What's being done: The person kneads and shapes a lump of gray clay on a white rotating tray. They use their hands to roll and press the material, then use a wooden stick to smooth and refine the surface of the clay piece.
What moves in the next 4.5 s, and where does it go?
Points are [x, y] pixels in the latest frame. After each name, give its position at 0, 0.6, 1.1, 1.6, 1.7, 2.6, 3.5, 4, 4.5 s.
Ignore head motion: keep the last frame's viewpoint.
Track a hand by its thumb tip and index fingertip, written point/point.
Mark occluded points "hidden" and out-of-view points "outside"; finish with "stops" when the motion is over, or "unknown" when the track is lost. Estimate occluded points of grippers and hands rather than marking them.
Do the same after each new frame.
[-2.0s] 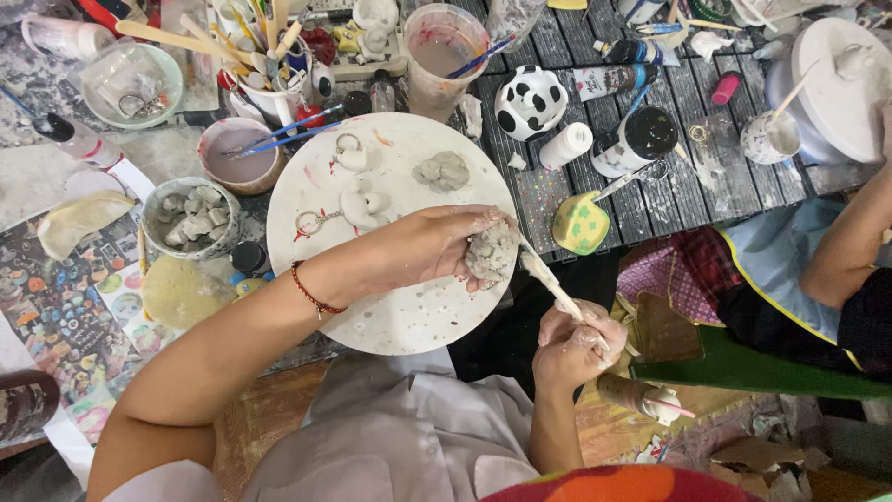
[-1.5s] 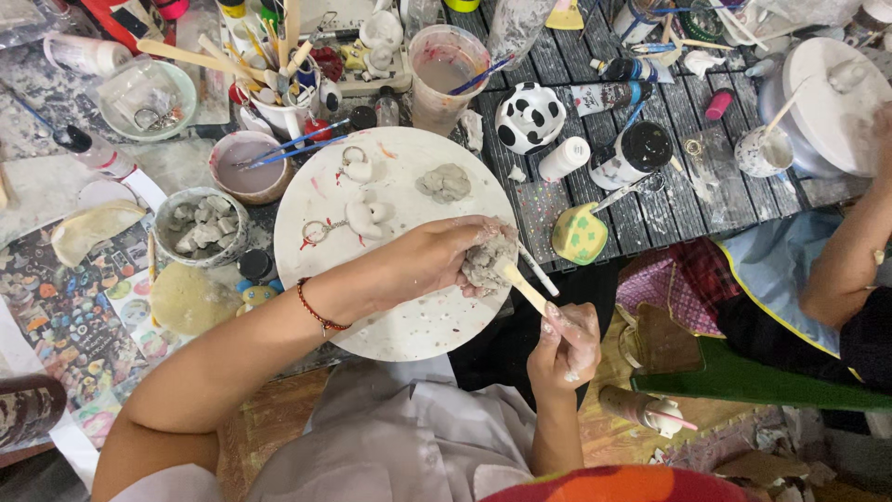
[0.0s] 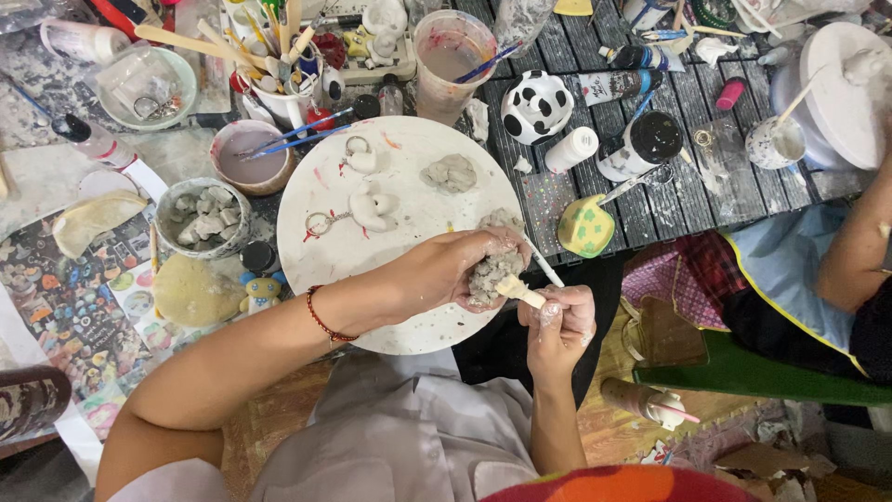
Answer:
large gray clay lump: [492, 275] [488, 276] [493, 213] [510, 218] [510, 221] [517, 243] [522, 246] [522, 256] [523, 263]
wooden sculpting stick: [531, 297] [529, 300] [535, 275] [486, 285] [487, 285] [463, 232] stops
left hand: [501, 240]/[527, 265] [503, 241]/[523, 273] [483, 184]/[508, 188] [509, 235]/[523, 199] [511, 233]/[527, 200] [515, 243]/[531, 222] [502, 224]/[540, 225] [519, 250]/[540, 230] [519, 252]/[539, 224]
right hand: [551, 304]/[551, 300] [550, 306]/[549, 302] [562, 297]/[554, 300] [490, 305]/[502, 288] [488, 305]/[502, 284] [497, 292]/[541, 213] [526, 288]/[549, 213] [532, 271]/[545, 222] [506, 272]/[536, 228]

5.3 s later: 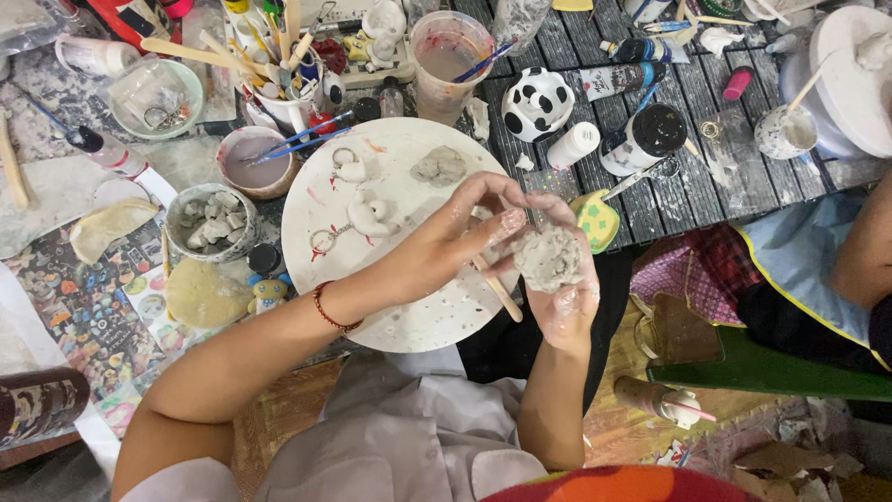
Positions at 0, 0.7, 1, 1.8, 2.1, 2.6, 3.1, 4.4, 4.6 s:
large gray clay lump: [548, 258] [534, 266] [535, 273] [534, 290] [538, 286] [522, 276] [520, 280] [530, 281] [531, 278]
left hand: [508, 220]/[520, 204] [526, 282]/[514, 239] [527, 304]/[537, 274] [528, 300]/[548, 274] [521, 291]/[543, 266] [527, 308]/[497, 261] [534, 312]/[522, 240] [530, 313]/[540, 264] [525, 303]/[546, 252]
right hand: [566, 295]/[540, 228] [519, 290]/[532, 231] [505, 294]/[530, 238] [502, 332]/[525, 258] [514, 311]/[530, 253] [505, 302]/[524, 248] [506, 317]/[523, 248] [558, 308]/[534, 248] [517, 322]/[540, 244]

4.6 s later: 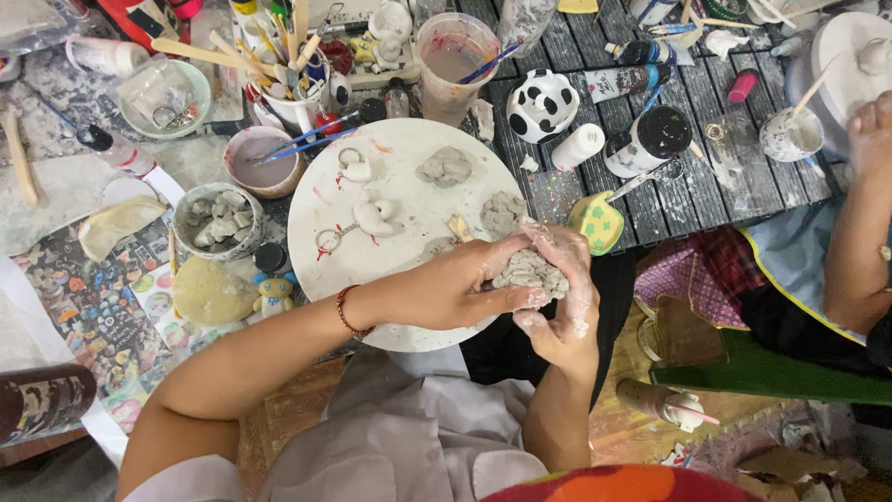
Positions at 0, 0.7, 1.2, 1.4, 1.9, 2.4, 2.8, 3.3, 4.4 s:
large gray clay lump: [531, 275] [560, 293] [558, 289] [554, 308] [542, 309] [546, 297] [547, 266] [531, 252] [532, 283]
left hand: [526, 300]/[546, 249] [521, 280]/[546, 278] [537, 288]/[545, 270] [533, 360]/[527, 290] [525, 339]/[535, 289] [528, 326]/[538, 283] [537, 299]/[531, 252] [541, 307]/[540, 224] [528, 313]/[500, 253]
right hand: [517, 318]/[539, 241] [546, 318]/[567, 257] [555, 310]/[569, 262] [573, 320]/[562, 284] [560, 327]/[554, 294] [541, 310]/[557, 283] [573, 265]/[565, 245] [595, 348]/[607, 210] [527, 313]/[515, 275]

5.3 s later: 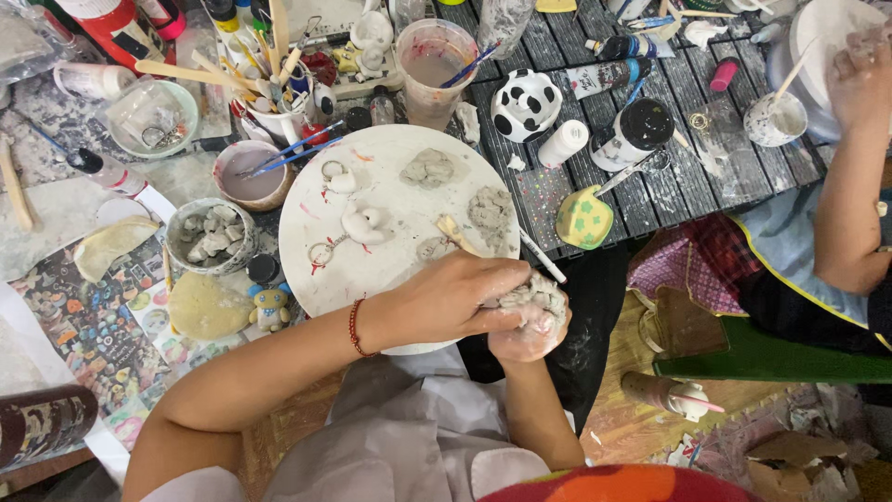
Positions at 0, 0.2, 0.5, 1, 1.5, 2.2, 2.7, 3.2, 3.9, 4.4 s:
large gray clay lump: [531, 298] [549, 281] [530, 286] [524, 277] [539, 264] [537, 265] [519, 278] [523, 271] [509, 296] [514, 290]
left hand: [520, 320]/[530, 276] [526, 326]/[520, 264] [519, 315]/[523, 266] [511, 309]/[522, 256] [510, 291]/[513, 252] [497, 255]/[513, 254] [517, 273]/[512, 259] [524, 283]/[518, 252] [502, 311]/[515, 276] [509, 303]/[515, 266]
right hand: [539, 319]/[513, 282] [575, 317]/[523, 274] [545, 305]/[521, 268] [520, 309]/[544, 263] [557, 284]/[570, 245] [556, 288]/[570, 248] [542, 300]/[537, 237] [513, 290]/[517, 255] [508, 308]/[504, 285] [511, 298]/[510, 281]

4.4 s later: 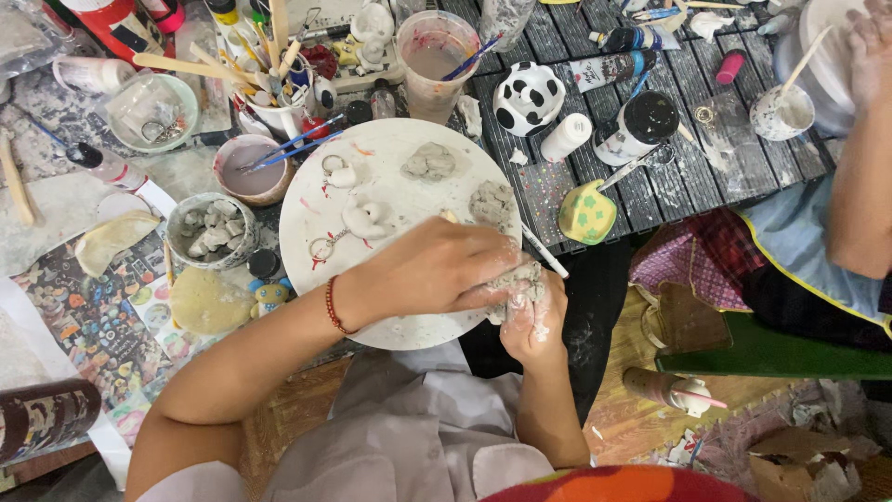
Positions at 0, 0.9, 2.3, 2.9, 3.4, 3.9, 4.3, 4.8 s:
large gray clay lump: [517, 284] [509, 277] [513, 277] [500, 279] [512, 271] [530, 268] [514, 263] [511, 276]
left hand: [512, 298]/[518, 261] [509, 285]/[492, 253] [515, 305]/[506, 275] [512, 302]/[514, 265] [476, 196]/[541, 227] [523, 285]/[524, 250] [513, 287]/[503, 233] [501, 280]/[504, 254]
right hand: [514, 293]/[512, 275] [508, 286]/[522, 261] [538, 279]/[511, 258] [530, 270]/[504, 255] [473, 283]/[509, 244] [553, 287]/[549, 186] [521, 288]/[521, 264] [516, 284]/[505, 261]

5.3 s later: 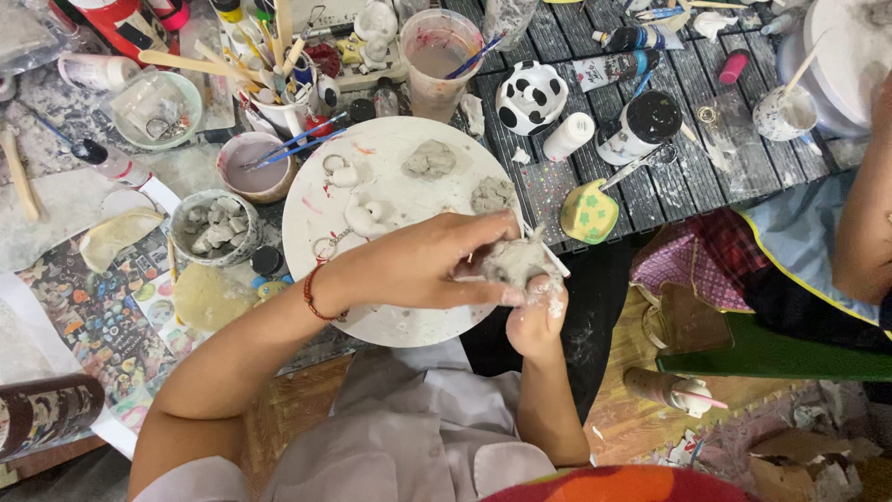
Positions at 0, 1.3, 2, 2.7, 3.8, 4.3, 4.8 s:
large gray clay lump: [517, 262] [503, 227] [508, 226] [517, 226] [503, 242] [509, 234] hidden
left hand: [500, 303]/[502, 257] [514, 247]/[530, 179] [501, 233]/[532, 189] [511, 246]/[543, 217] [505, 239]/[502, 232] [516, 244]/[494, 153] [476, 195]/[497, 154]
right hand: [540, 283]/[513, 263] [508, 250]/[519, 204] [523, 245]/[525, 211] [574, 223]/[537, 191] [511, 256]/[527, 237] [565, 216]/[514, 217] [615, 212]/[562, 222]

